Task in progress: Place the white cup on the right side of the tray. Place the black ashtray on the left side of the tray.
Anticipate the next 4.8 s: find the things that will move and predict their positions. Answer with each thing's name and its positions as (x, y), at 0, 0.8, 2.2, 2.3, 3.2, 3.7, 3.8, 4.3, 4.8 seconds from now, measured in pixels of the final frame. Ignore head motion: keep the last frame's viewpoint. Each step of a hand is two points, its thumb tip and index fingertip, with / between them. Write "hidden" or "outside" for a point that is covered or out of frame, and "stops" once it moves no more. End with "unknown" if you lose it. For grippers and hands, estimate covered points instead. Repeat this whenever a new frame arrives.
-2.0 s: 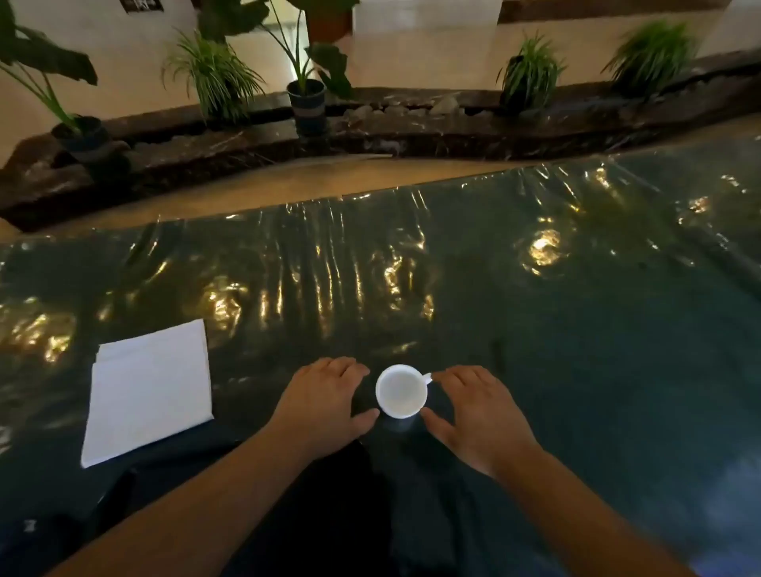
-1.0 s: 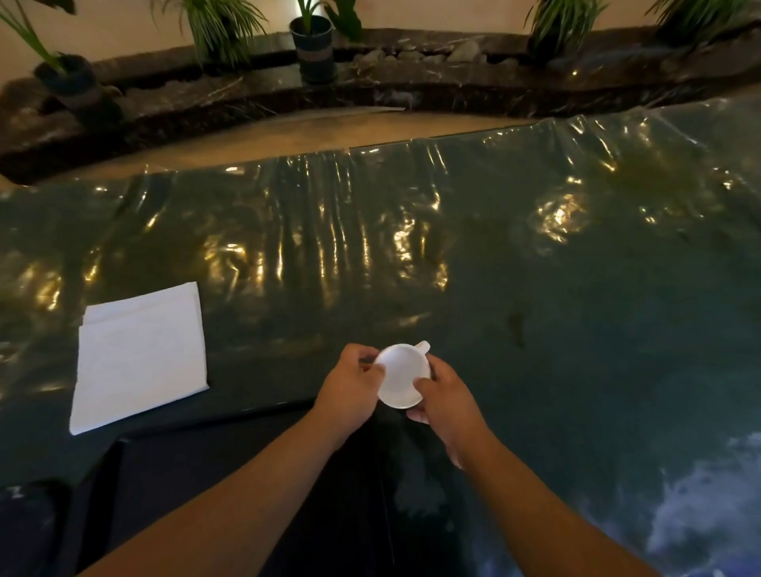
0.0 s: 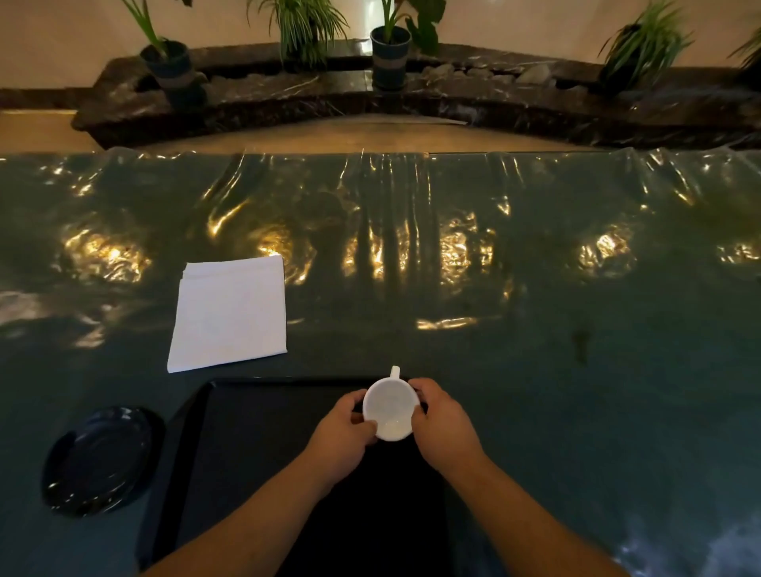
round black ashtray: (100, 460) (100, 460) (130, 452) (124, 451) (243, 433) (267, 433) (267, 432) (258, 428) (258, 428)
left hand: (374, 426)/(369, 394) (256, 429)/(229, 374) (64, 522)/(57, 475) (58, 521)/(55, 477) (185, 468)/(172, 434) (220, 473)/(210, 431) (227, 476)/(213, 430) (245, 500)/(243, 445) (234, 489)/(237, 446)
right hand: (414, 402)/(405, 383) (305, 405)/(332, 349) (89, 479)/(112, 435) (81, 476)/(108, 434) (248, 434)/(252, 422) (276, 443)/(277, 423) (274, 446)/(273, 424) (249, 481)/(248, 444) (247, 478)/(248, 448)

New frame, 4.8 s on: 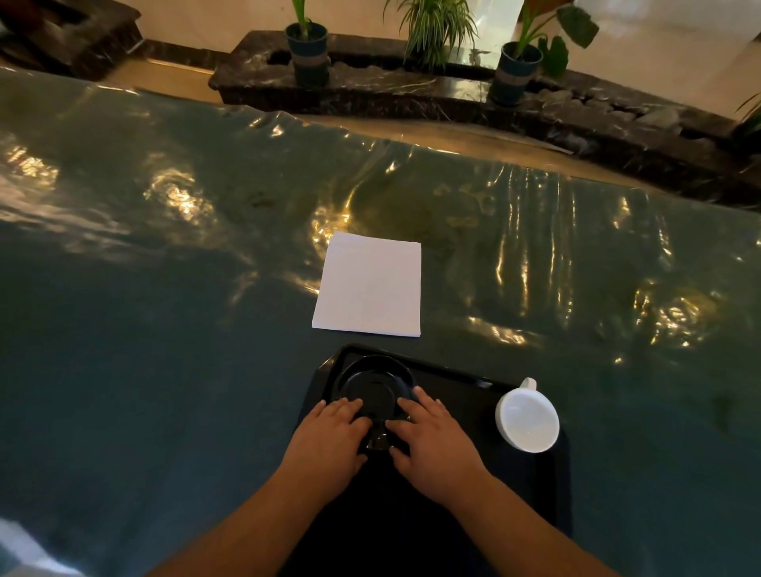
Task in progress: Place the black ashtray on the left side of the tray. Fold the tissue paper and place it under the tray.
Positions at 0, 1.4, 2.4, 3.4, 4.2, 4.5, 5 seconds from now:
white tissue paper: (370, 284) (370, 283) (407, 391) (426, 390) (437, 413) (425, 455) (419, 504)
left hand: (366, 451)/(370, 412) (328, 314)/(320, 324) (373, 362)/(381, 380) (397, 367)/(409, 364) (387, 398)/(370, 410) (374, 482)/(375, 444) (375, 501)/(366, 479)
right hand: (389, 446)/(384, 417) (410, 310)/(414, 319) (463, 411)/(435, 390) (490, 399)/(469, 394) (507, 432)/(516, 451) (496, 496)/(513, 457) (491, 542)/(496, 524)

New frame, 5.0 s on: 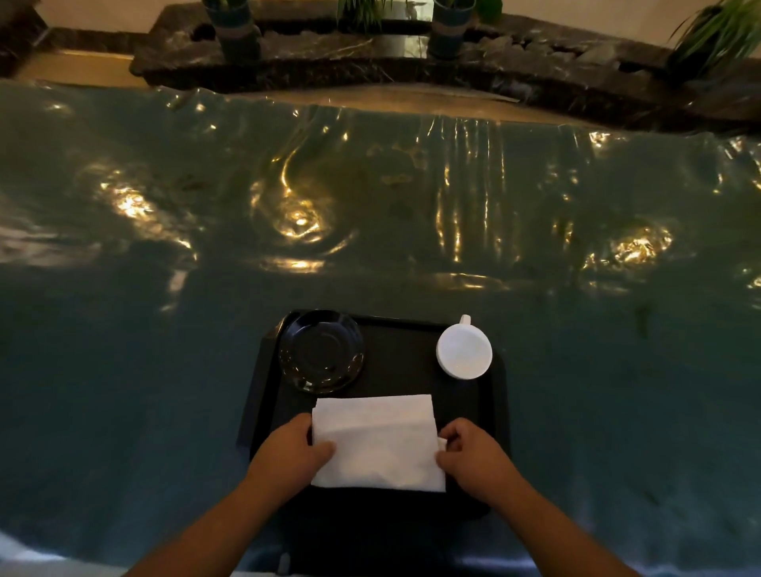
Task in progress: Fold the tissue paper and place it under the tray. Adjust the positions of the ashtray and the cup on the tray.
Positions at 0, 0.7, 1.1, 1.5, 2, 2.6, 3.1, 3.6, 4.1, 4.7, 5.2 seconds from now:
round black ashtray: (321, 351) (321, 351) (321, 351) (322, 344) (322, 345) (342, 348) (352, 349) (362, 350) (372, 352) (381, 352) (375, 348)
left hand: (330, 444)/(321, 428) (347, 463)/(351, 428) (331, 396)/(323, 348) (322, 389)/(325, 340) (322, 388)/(325, 339) (341, 386)/(343, 339) (350, 387)/(353, 341) (357, 388)/(363, 341) (367, 390)/(373, 343) (405, 359)/(394, 343) (446, 342)/(436, 355)
right hand: (439, 461)/(442, 445) (406, 463)/(394, 423) (342, 404)/(334, 358) (330, 383)/(327, 345) (329, 383)/(326, 348) (347, 386)/(343, 350) (357, 388)/(352, 351) (366, 389)/(361, 352) (374, 390)/(372, 354) (445, 354)/(436, 353) (484, 355)/(488, 359)

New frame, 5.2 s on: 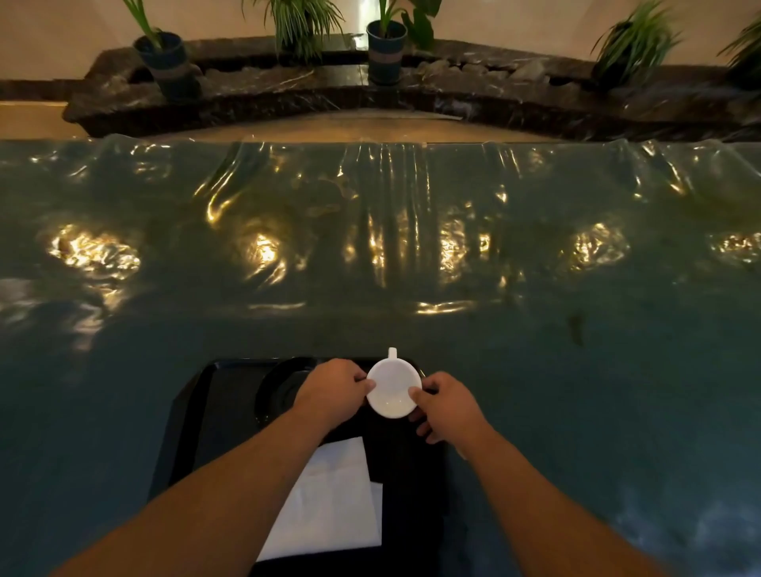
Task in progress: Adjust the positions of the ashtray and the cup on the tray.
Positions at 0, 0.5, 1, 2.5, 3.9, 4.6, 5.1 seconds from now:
white cup: (394, 388) (396, 384) (397, 383) (401, 383) (364, 375) (341, 376) (334, 377)
round black ashtray: (294, 397) (294, 397) (294, 397) (294, 397) (287, 400) (270, 402) (259, 402)
left hand: (371, 380)/(363, 394) (387, 398)/(361, 402) (376, 379)/(359, 394) (388, 370)/(367, 387) (321, 436)/(298, 388) (304, 445)/(293, 388) (295, 446)/(289, 387)
right hand: (413, 389)/(418, 392) (415, 358)/(427, 376) (421, 383)/(424, 390) (419, 366)/(427, 369) (352, 400)/(373, 344) (331, 401)/(354, 348) (326, 400)/(350, 346)

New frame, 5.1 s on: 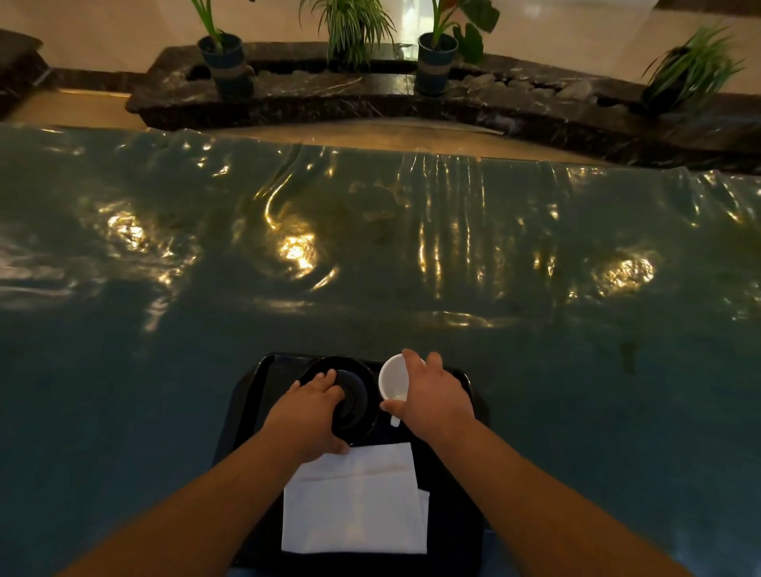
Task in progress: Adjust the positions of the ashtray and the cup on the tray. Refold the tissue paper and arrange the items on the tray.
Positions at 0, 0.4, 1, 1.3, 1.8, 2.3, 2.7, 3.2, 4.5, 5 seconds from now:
round black ashtray: (339, 399) (337, 402) (323, 412) stops
white tissue paper: (354, 500) (354, 500) (354, 500) (355, 495) (358, 490) (360, 427) (360, 464) (360, 446) (360, 510) (355, 492)
left hand: (348, 444)/(343, 386) (349, 445)/(343, 384) (320, 543)/(309, 507) (310, 517)/(286, 497) (302, 512)/(290, 523) (290, 491)/(295, 451) (298, 484)/(289, 482) (288, 492)/(287, 478) (322, 565)/(324, 526) (302, 555)/(312, 515)
right hand: (383, 403)/(407, 352) (381, 403)/(408, 346) (394, 538)/(394, 505) (393, 518)/(409, 481) (405, 488)/(410, 496) (426, 462)/(429, 462) (412, 471)/(413, 480) (437, 467)/(436, 461) (406, 563)/(393, 522) (402, 560)/(388, 519)

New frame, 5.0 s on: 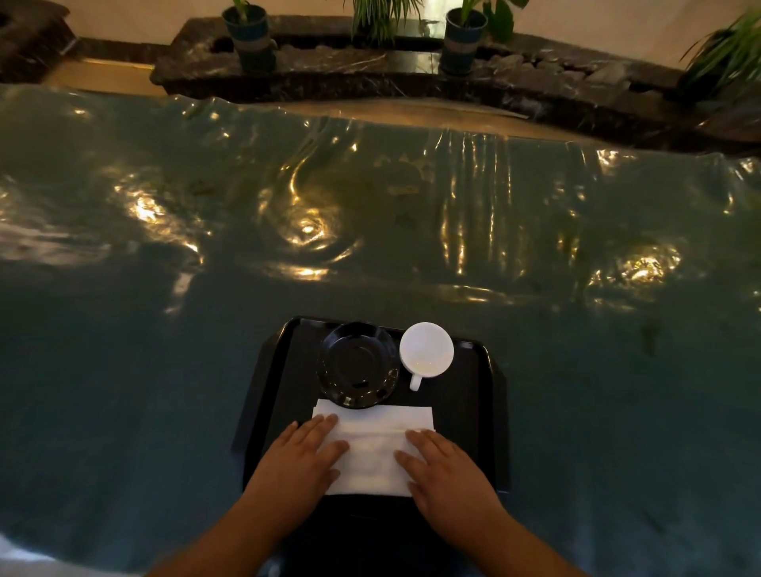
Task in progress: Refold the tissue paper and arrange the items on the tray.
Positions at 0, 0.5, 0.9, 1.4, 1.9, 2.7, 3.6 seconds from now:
white tissue paper: (372, 451) (366, 436) stops
left hand: (323, 501)/(333, 467) (312, 470)/(326, 439) (322, 443)/(330, 421) (367, 404)/(327, 338) (362, 402)/(328, 329) (310, 472)/(312, 434) (319, 448)/(317, 415)
right hand: (417, 512)/(404, 475) (399, 465)/(387, 433) (395, 456)/(385, 427) (402, 370)/(433, 313) (408, 376)/(423, 310) (416, 470)/(413, 426) (412, 456)/(411, 413)

